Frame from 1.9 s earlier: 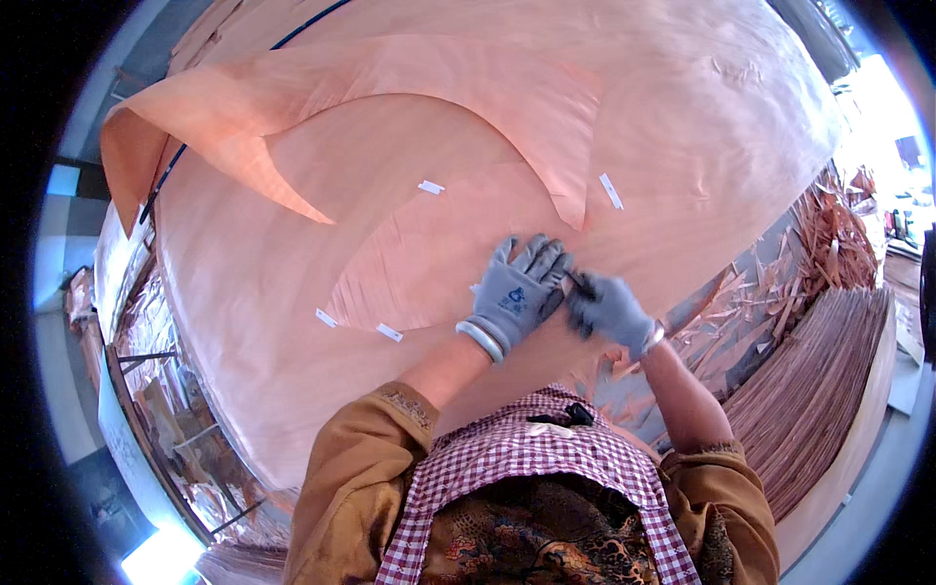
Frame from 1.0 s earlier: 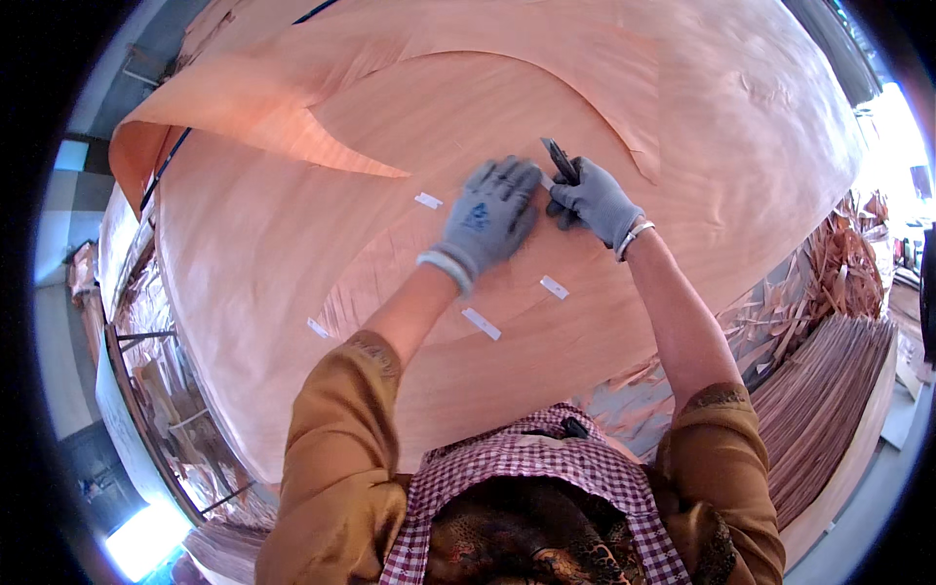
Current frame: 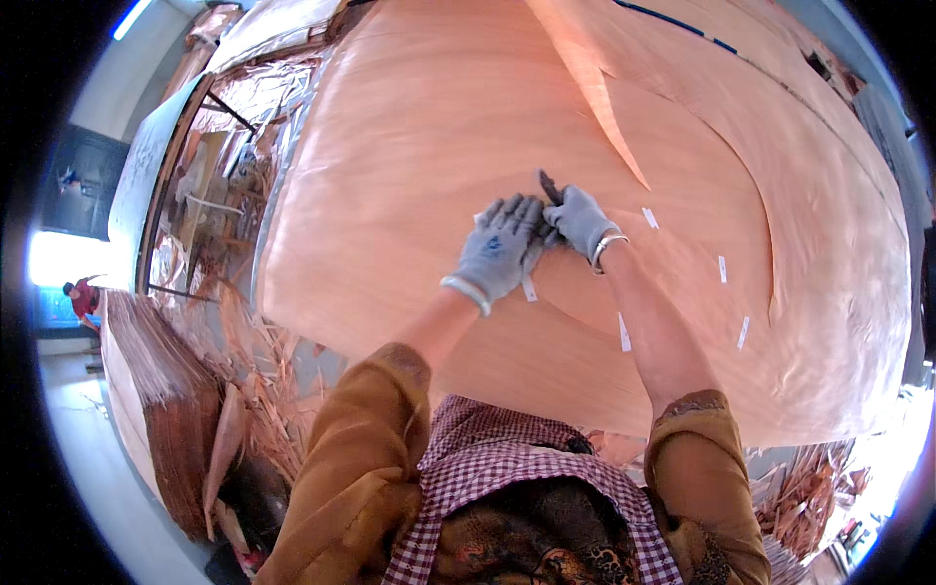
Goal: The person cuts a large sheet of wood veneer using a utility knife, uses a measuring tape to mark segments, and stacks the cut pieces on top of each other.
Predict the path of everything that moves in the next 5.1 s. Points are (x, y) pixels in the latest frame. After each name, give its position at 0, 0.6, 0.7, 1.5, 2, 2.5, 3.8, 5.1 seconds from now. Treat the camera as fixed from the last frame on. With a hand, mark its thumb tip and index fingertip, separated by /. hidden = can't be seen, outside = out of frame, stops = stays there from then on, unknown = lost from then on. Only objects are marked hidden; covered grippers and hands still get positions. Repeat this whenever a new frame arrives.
black utility knife: (551, 190) (464, 241) (458, 247) (498, 281) (316, 122) (404, 10) outside (259, 84)
long blue pole: (687, 28) (687, 28) (687, 28) (687, 28) (687, 28) (687, 28) (595, 69) (482, 82)
long veneer strip with curved cutout: (643, 51) (643, 51) (643, 51) (643, 51) (643, 51) (643, 51) outside outside
left hand: (529, 242)/(533, 208) (300, 372)/(309, 362) (257, 369)/(264, 366) (231, 282)/(235, 282) (259, 117)/(266, 113) (333, 6)/(341, 1) outside outside
right hand: (543, 211)/(556, 210) (451, 256)/(466, 259) (446, 252)/(469, 259) (483, 288)/(495, 294) (308, 127)/(315, 125) (385, 21)/(395, 20) outside (269, 74)/(276, 78)

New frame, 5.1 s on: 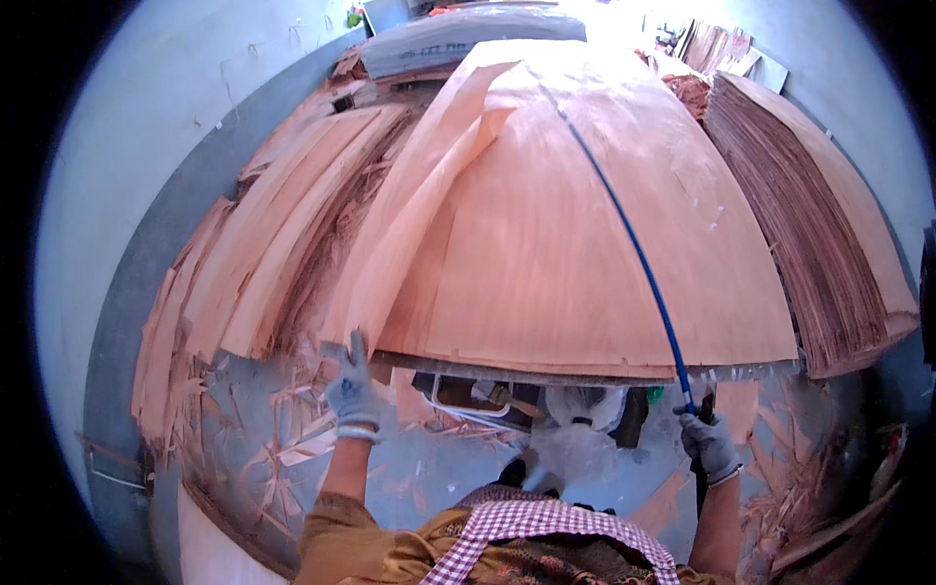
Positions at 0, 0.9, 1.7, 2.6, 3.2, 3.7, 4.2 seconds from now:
black utility knife: (708, 408) (614, 499) (597, 508) (679, 479) (740, 391) (850, 408) (900, 371)
long blue pole: (632, 234) (498, 337) (466, 360) (656, 389) (789, 439) (848, 459) (898, 405)
long veneer strip with curved cutout: (417, 183) (430, 190) (439, 167) stops
large patched veneer sheet: (600, 197) (600, 197) (612, 196) (616, 180) (658, 213) (702, 217) (795, 228)
left hand: (356, 378)/(355, 334) (431, 307)/(418, 281) (467, 282)/(462, 289) (463, 253)/(472, 236) (596, 340)/(593, 327) (837, 330)/(819, 310) (896, 311)/(891, 294)
right hand: (684, 417)/(678, 415) (589, 503)/(589, 498) (579, 514)/(575, 506) (665, 476)/(669, 463) (732, 402)/(731, 386) (847, 412)/(840, 403) (898, 370)/(893, 366)

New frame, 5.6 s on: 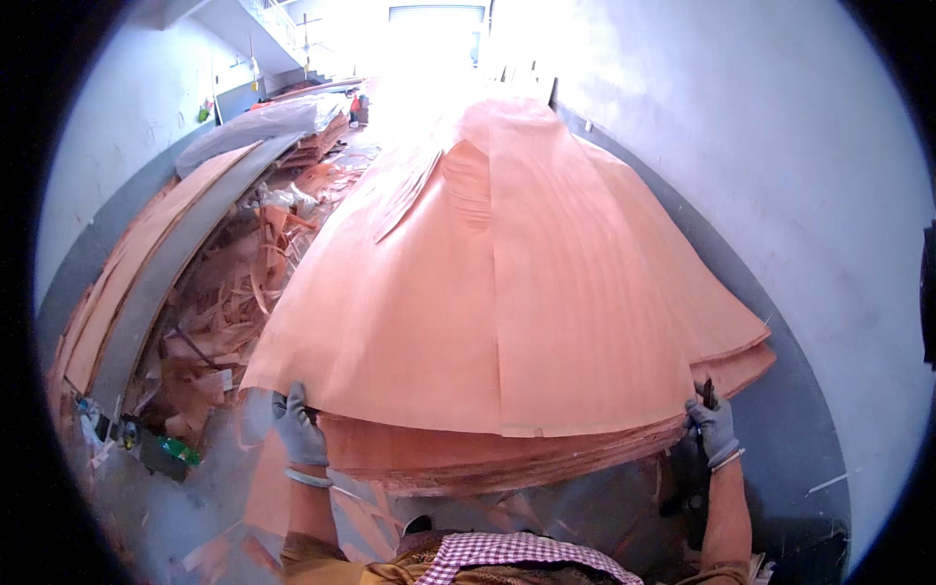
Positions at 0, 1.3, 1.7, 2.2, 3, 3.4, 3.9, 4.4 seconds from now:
black utility knife: (709, 395) (713, 324) (722, 352) (719, 355) (719, 356) (713, 366) (704, 380) (731, 361)
long blue pole: hidden hidden hidden (710, 353) (711, 355) (690, 399) (691, 364) (721, 358)
large patched veneer sheet: (490, 256) (488, 264) (482, 284) (511, 294) (524, 299) (514, 281) (543, 254) (551, 260)
left hand: (298, 387)/(290, 377) (356, 388)/(361, 392) (365, 404)/(350, 388) (435, 411)/(438, 394) (502, 399)/(512, 384) (502, 417)/(506, 402) (550, 391)/(550, 370) (547, 394)/(547, 373)
right hand: (690, 403)/(689, 389) (702, 329)/(702, 320) (717, 353)/(721, 342) (706, 359)/(707, 355) (712, 361)/(711, 342) (697, 435)/(698, 435) (691, 387)/(696, 393) (723, 372)/(726, 374)

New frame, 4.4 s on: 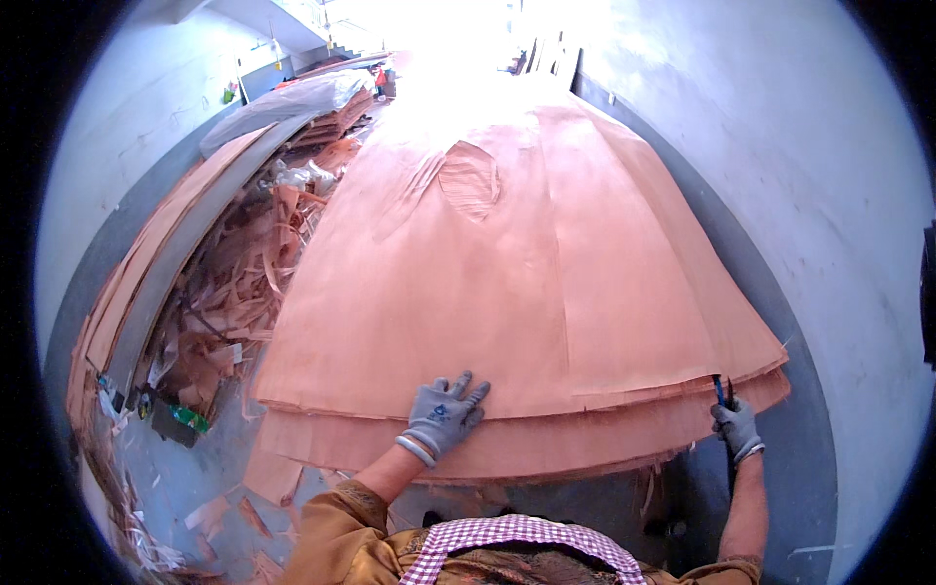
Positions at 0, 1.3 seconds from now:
black utility knife: (730, 396) (784, 449)
long blue pole: (718, 390) (722, 291)
right hand: (717, 408)/(721, 411) (770, 453)/(771, 460)

